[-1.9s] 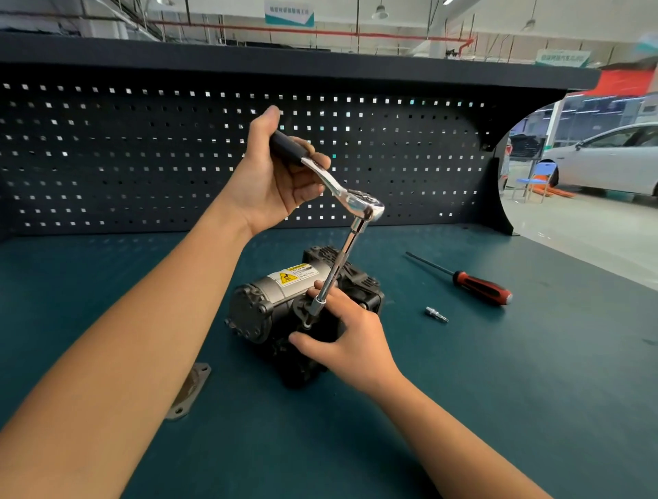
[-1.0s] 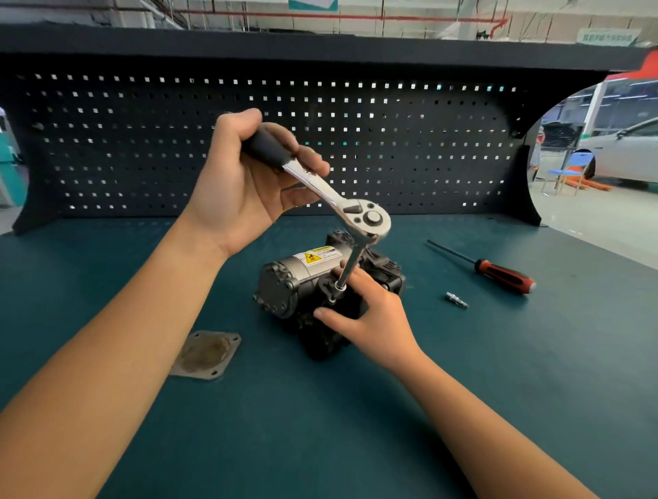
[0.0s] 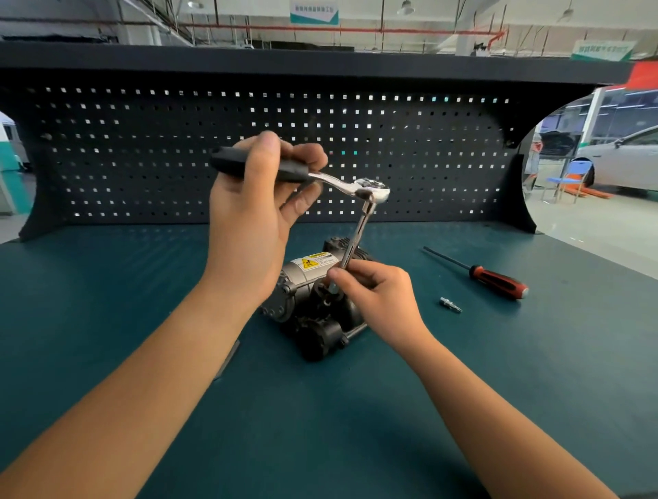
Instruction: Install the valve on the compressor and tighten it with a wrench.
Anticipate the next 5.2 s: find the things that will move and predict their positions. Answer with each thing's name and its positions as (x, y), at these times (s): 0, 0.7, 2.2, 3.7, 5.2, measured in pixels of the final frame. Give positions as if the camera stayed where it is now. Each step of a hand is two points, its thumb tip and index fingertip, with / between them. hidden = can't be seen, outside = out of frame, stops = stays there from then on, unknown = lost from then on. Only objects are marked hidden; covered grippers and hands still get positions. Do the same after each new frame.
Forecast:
ratchet wrench with extension: (352, 189) (363, 191) (365, 196) (340, 232) (312, 170)
left hand: (271, 135)/(291, 153) (278, 105)/(305, 137) (302, 99)/(288, 134) (211, 110)/(245, 182) (192, 17)/(228, 80)
right hand: (331, 272)/(330, 285) (297, 322)/(324, 261) (298, 307)/(329, 279) (295, 305)/(332, 279) (311, 235)/(295, 225)

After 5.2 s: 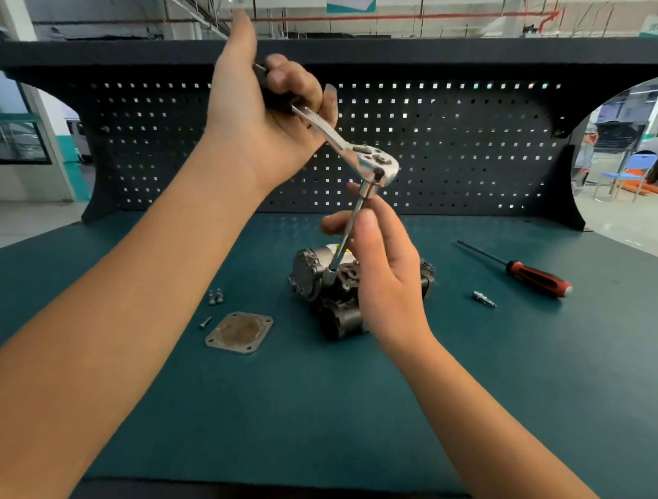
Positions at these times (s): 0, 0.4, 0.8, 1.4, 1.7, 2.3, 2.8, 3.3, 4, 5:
ratchet wrench with extension: (352, 152) (382, 214) (446, 191) (466, 137) (464, 124) (432, 137) (429, 141) (426, 144) (415, 146) (390, 146)
small silver screw: (206, 322) (206, 322) (223, 296) (242, 265) (358, 244) (359, 258) hidden hidden (361, 255) (359, 257)
left hand: (244, 6)/(276, 65) (250, 176)/(284, 215) (207, 320)/(218, 315) (232, 266)/(242, 265) (349, 241)/(358, 242) (365, 251)/(368, 256) (364, 260)/(367, 260) (361, 261)/(369, 258) (357, 262)/(365, 256) (324, 99)/(342, 116)
right hand: (348, 216)/(332, 206) (409, 204)/(374, 235) (469, 183)/(434, 206) (486, 128)/(451, 154) (485, 118)/(449, 141) (451, 129)/(421, 154) (447, 134)/(417, 157) (445, 136)/(415, 159) (431, 142)/(402, 163) (410, 138)/(391, 178)

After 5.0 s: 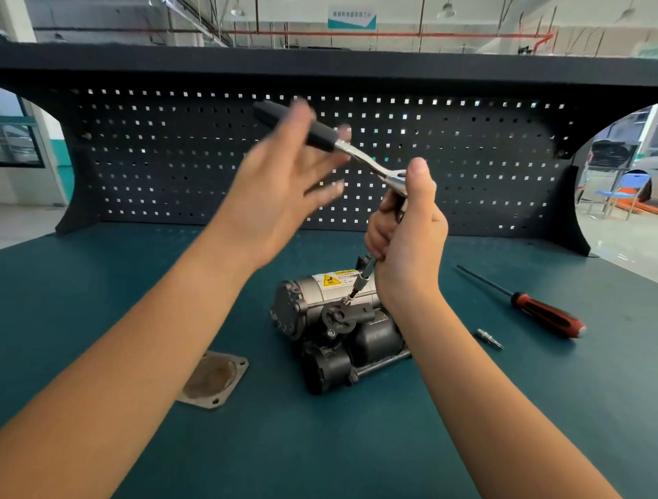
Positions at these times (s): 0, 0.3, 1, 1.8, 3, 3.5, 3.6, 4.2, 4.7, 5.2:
ratchet wrench with extension: (386, 173) (394, 174) (399, 195) (380, 177) (357, 174) (393, 184) (407, 200) (372, 191) (367, 176) (345, 178)
left hand: (306, 116)/(330, 136) (324, 88)/(338, 107) (344, 80)/(360, 106) (306, 88)/(320, 108) (263, 123)/(291, 137) (314, 115)/(319, 133) (350, 155)/(336, 151) (285, 110)/(318, 117) (286, 127)/(288, 117) (312, 101)/(348, 115)
right hand: (410, 165)/(387, 211) (391, 188)/(372, 225) (345, 284)/(339, 276) (357, 263)/(355, 255) (354, 273)/(342, 243) (352, 272)/(355, 266) (350, 271)/(352, 278) (358, 280)/(347, 267) (358, 274)/(351, 263) (350, 271)/(337, 243)

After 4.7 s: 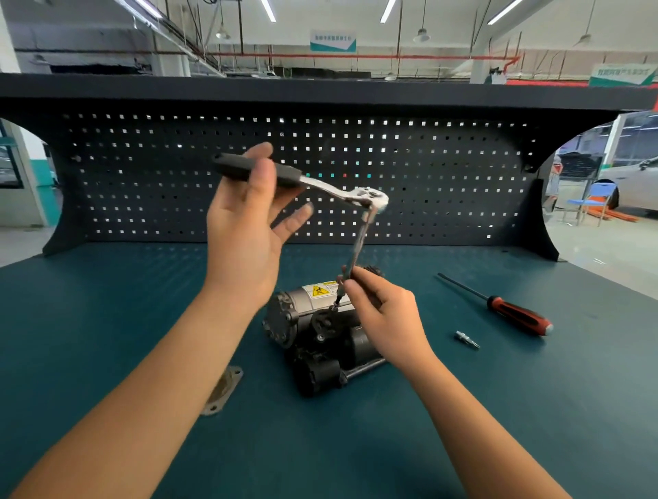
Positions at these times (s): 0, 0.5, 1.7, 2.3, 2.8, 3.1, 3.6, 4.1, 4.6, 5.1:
ratchet wrench with extension: (347, 196) (329, 198) (386, 208) (391, 214) (382, 204) (385, 218) (358, 198) (384, 207) (360, 197) (366, 200)
left hand: (276, 159)/(278, 149) (298, 131)/(329, 143) (352, 174)/(343, 157) (410, 247)/(410, 236) (369, 149)/(396, 172) (361, 164)/(371, 176) (332, 149)/(351, 166) (375, 174)/(370, 176) (318, 154)/(341, 162) (329, 159)/(343, 164)
right hand: (343, 283)/(336, 273) (336, 281)/(324, 255) (341, 282)/(340, 271) (350, 291)/(348, 295) (340, 286)/(332, 259) (340, 287)/(335, 276) (344, 286)/(330, 262) (351, 270)/(347, 272) (349, 275)/(341, 261) (351, 264)/(343, 278)

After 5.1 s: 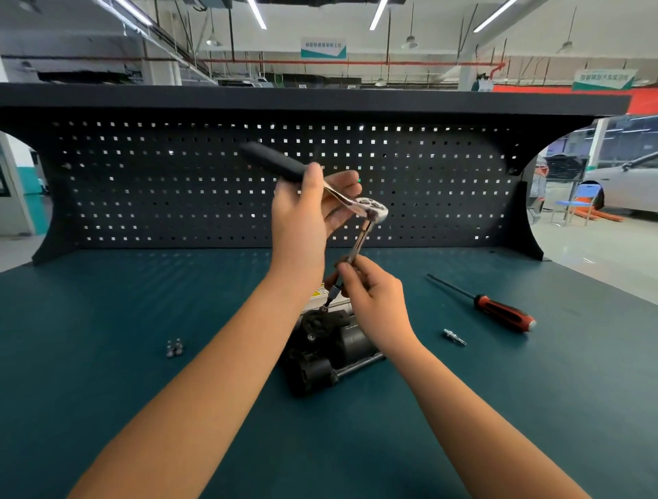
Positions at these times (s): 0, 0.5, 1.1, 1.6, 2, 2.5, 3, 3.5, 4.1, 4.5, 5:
ratchet wrench with extension: (352, 204) (353, 210) (340, 205) (331, 199) (356, 207) (334, 207) (327, 205) (321, 206) (327, 213) (338, 204) (350, 222)
left hand: (316, 165)/(329, 170) (303, 168)/(328, 184) (307, 169)/(322, 182) (288, 156)/(306, 166) (331, 172)/(328, 176) (307, 176)/(325, 196) (267, 153)/(295, 182) (263, 172)/(277, 195) (252, 162)/(287, 194) (288, 145)/(325, 175) (312, 190)/(335, 212)
right hand: (340, 265)/(332, 279) (334, 271)/(332, 279) (333, 283)/(326, 296) (328, 287)/(317, 281) (333, 275)/(325, 281) (324, 269)/(318, 281) (333, 273)/(321, 276) (328, 278)/(324, 270) (333, 286)/(329, 279) (333, 281)/(326, 269) (331, 280)/(326, 285)

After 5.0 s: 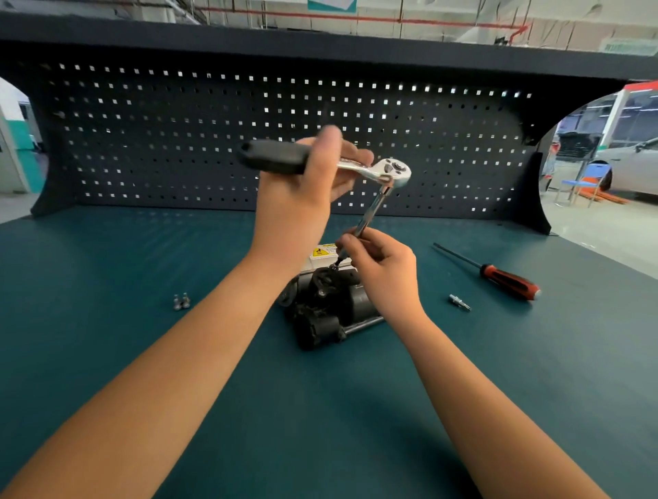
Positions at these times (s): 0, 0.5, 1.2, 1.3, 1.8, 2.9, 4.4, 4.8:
ratchet wrench with extension: (370, 172) (362, 165) (352, 158) (345, 157) (394, 185) (417, 209) (375, 163) (379, 159)
left hand: (336, 129)/(359, 156) (313, 90)/(343, 132) (284, 93)/(336, 130) (287, 88)/(340, 122) (422, 216)/(410, 193) (410, 209)/(419, 207) (350, 98)/(361, 113) (356, 97)/(363, 115)
right hand: (343, 237)/(339, 241) (351, 238)/(338, 228) (346, 244)/(338, 234) (346, 251)/(341, 231) (353, 248)/(349, 247) (322, 293)/(335, 256) (345, 229)/(339, 219) (354, 224)/(347, 217)

